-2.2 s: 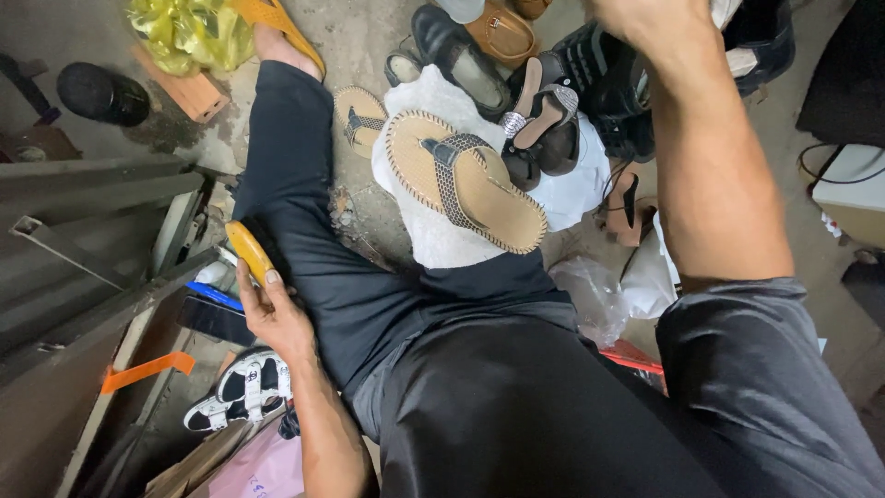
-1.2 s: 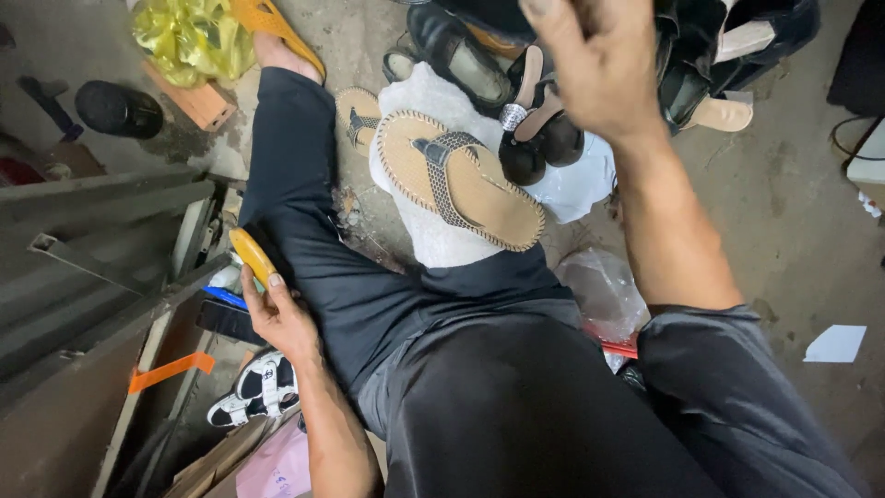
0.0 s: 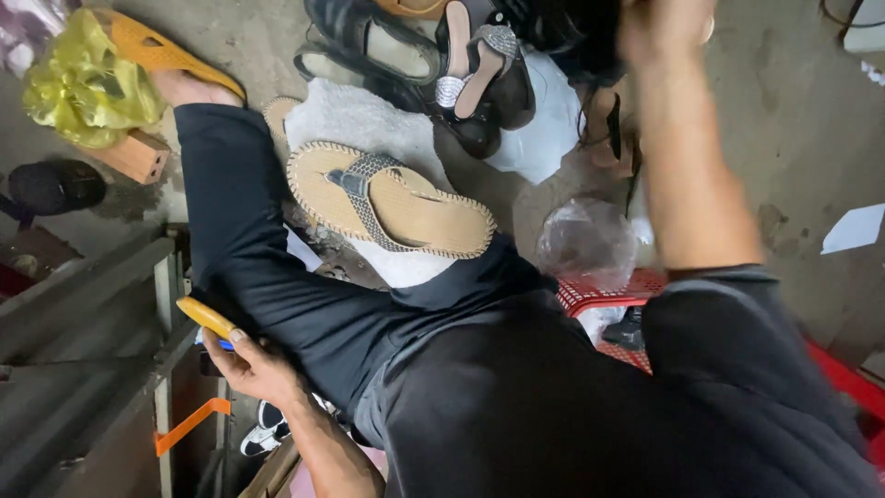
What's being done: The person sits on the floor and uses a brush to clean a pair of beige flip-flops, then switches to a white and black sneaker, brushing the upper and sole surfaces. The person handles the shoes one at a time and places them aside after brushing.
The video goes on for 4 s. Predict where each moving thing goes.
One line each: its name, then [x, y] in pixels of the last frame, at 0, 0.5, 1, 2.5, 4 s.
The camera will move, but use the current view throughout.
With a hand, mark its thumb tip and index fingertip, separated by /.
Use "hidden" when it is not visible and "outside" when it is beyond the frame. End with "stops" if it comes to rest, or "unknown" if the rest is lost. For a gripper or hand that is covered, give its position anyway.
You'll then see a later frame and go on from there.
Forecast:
white plastic bag: [640, 214] [640, 214] [640, 214] [645, 193] [669, 195]

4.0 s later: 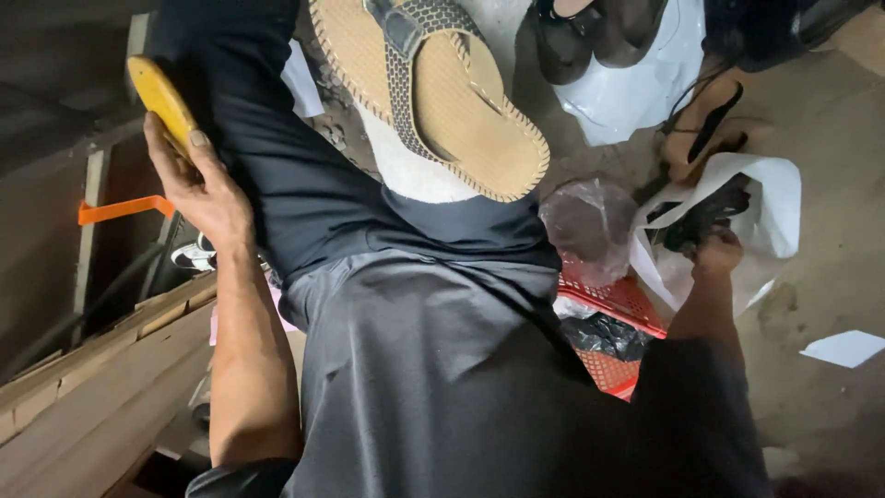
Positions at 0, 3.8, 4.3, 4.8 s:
yellow wooden shoe brush: [163, 104] [162, 123] [168, 118] [139, 130]
black strappy sandal: [702, 217] [442, 370] stops
white plastic bag: [719, 228] outside stops
left hand: [190, 137]/[147, 119] [187, 149]/[148, 130] [196, 148]/[160, 130] [178, 155]/[137, 130]

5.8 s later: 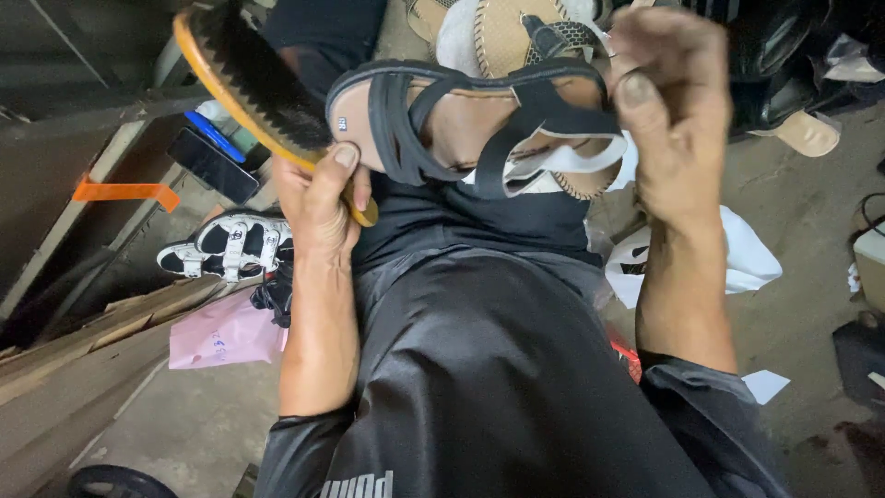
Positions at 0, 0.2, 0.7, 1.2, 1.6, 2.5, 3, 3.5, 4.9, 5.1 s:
yellow wooden shoe brush: [256, 104] [262, 109] [263, 111] [235, 136] [271, 125] [303, 85] [342, 77] [433, 65] [504, 37] [480, 8]
beige flip-flop with patterned strap: [532, 48] [532, 48] [532, 48] [532, 48] [532, 48] [532, 48] [532, 48] [668, 67] [643, 63] [632, 62]
black strappy sandal: [473, 127] [472, 137] [473, 149] [472, 152] [578, 118] [693, 255] [693, 238] stops
left hand: [352, 149]/[334, 162] [356, 151]/[342, 174] [339, 154]/[303, 83] [353, 211]/[289, 88] [365, 189]/[312, 92] [343, 118]/[332, 63] [394, 110]/[376, 73] [437, 123]/[410, 71] [491, 92]/[480, 35] [482, 65]/[466, 15]
right hand: [624, 81]/[641, 23] [561, 138]/[571, 60] [559, 159]/[588, 99] [546, 169]/[581, 131] [658, 188]/[696, 143] [715, 254]/[738, 258] [722, 227]/[719, 242] [565, 154]/[614, 96] [601, 168]/[609, 139] [610, 169]/[605, 150]

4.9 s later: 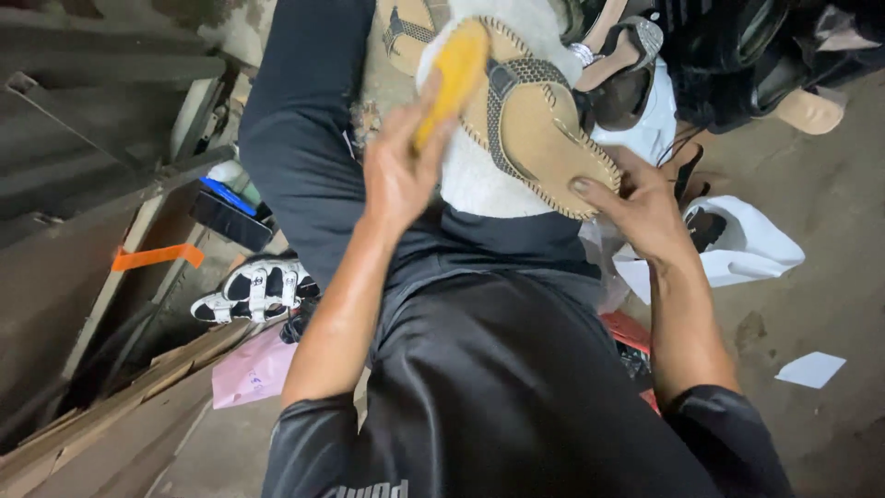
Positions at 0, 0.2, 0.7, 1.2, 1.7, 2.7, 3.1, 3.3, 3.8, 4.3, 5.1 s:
yellow wooden shoe brush: [454, 76] [426, 53] [517, 129] [490, 154] [470, 149] [407, 100] [402, 93] [434, 116] [407, 104] [360, 116] [243, 122]
beige flip-flop with patterned strap: [532, 122] [528, 114] [532, 119] [495, 89] [430, 57] [436, 64] [422, 67] [434, 51] [423, 65] [455, 29] [470, 5]
left hand: [451, 128]/[430, 78] [437, 105]/[415, 61] [500, 170]/[494, 118] [483, 197]/[474, 145] [453, 185]/[435, 139] [413, 152]/[389, 115] [414, 146]/[390, 111] [425, 155]/[407, 119] [401, 138]/[391, 106] [368, 157]/[351, 127] [269, 152]/[242, 133]
right hand: [572, 182]/[579, 151] [584, 180]/[579, 160] [593, 157]/[559, 138] [553, 118]/[513, 103] [496, 67]/[453, 40] [467, 85]/[445, 52] [456, 97]/[446, 64] [469, 89]/[455, 54] [458, 97]/[448, 63] [499, 50]/[481, 20] [492, 2]/outside

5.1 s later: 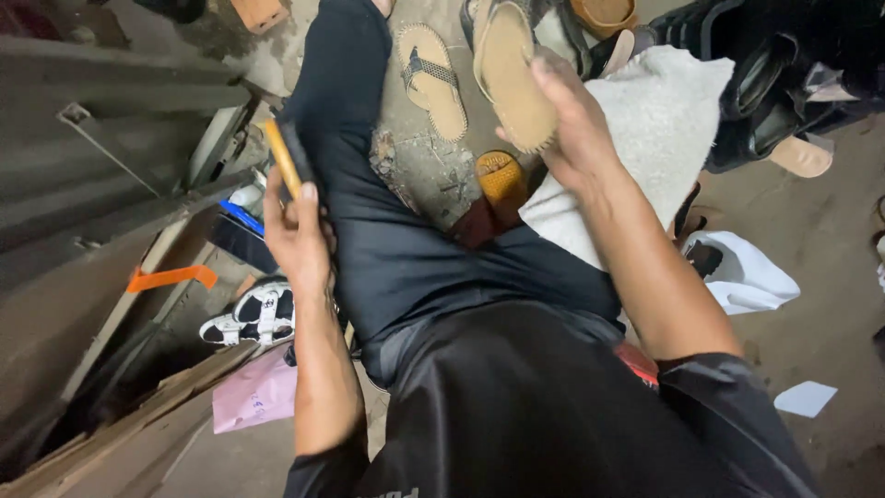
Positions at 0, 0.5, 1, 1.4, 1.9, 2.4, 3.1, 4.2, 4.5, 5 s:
yellow wooden shoe brush: [286, 159] [285, 165] [275, 171] [285, 179] [291, 154] [379, 172] [425, 201] [509, 193] [517, 186] [475, 121]
beige flip-flop with patterned strap: [512, 69] outside hidden hidden hidden hidden hidden hidden hidden hidden
beige flip-flop with patterned strap: [431, 82] [431, 82] [423, 47] [430, 67] [395, 55] [450, 141] [500, 183] [539, 124] [541, 100] [495, 139]
left hand: [310, 187]/[283, 168] [309, 190]/[278, 176] [305, 192]/[282, 182] [312, 198]/[285, 187] [327, 174]/[302, 169] [420, 203]/[390, 187] [458, 231]/[439, 223] [491, 220]/[480, 178] [497, 217]/[484, 172] [480, 178]/[457, 133]
right hand: [533, 69]/[525, 57] outside [441, 66]/[433, 52] [462, 83]/[474, 85] [432, 74]/[438, 72] [525, 96]/[512, 98] [495, 167]/[488, 143] [593, 77]/[529, 48] [596, 50]/[557, 12] [552, 79]/[514, 57]

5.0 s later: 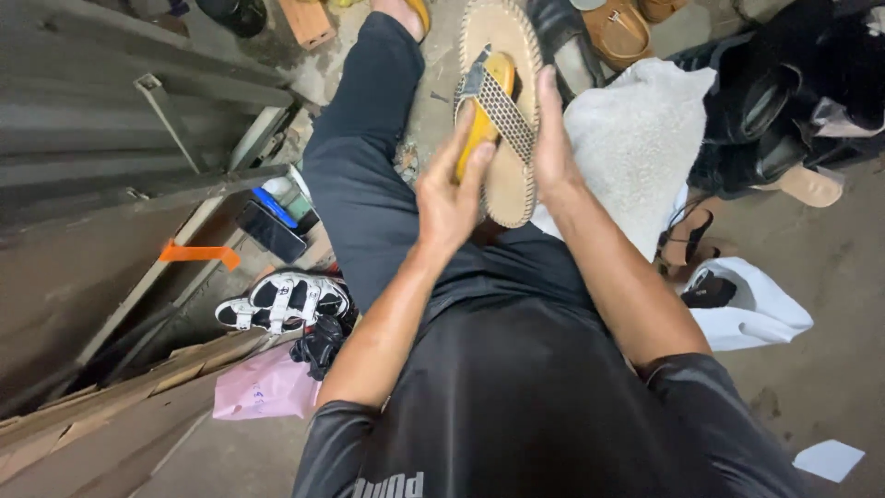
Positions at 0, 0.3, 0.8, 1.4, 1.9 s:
yellow wooden shoe brush: [487, 108] [481, 116] [489, 116] [456, 106] [415, 103]
beige flip-flop with patterned strap: [501, 111] [506, 112] [507, 150] [487, 159] [497, 161]
left hand: [488, 160]/[470, 119] [487, 166]/[474, 129] [480, 146]/[469, 117] [459, 145]/[441, 107] [428, 151]/[411, 114]
right hand: [557, 71]/[528, 61] [564, 73]/[516, 63] [520, 99]/[492, 117] [489, 104]/[471, 127] [546, 98]/[473, 125]

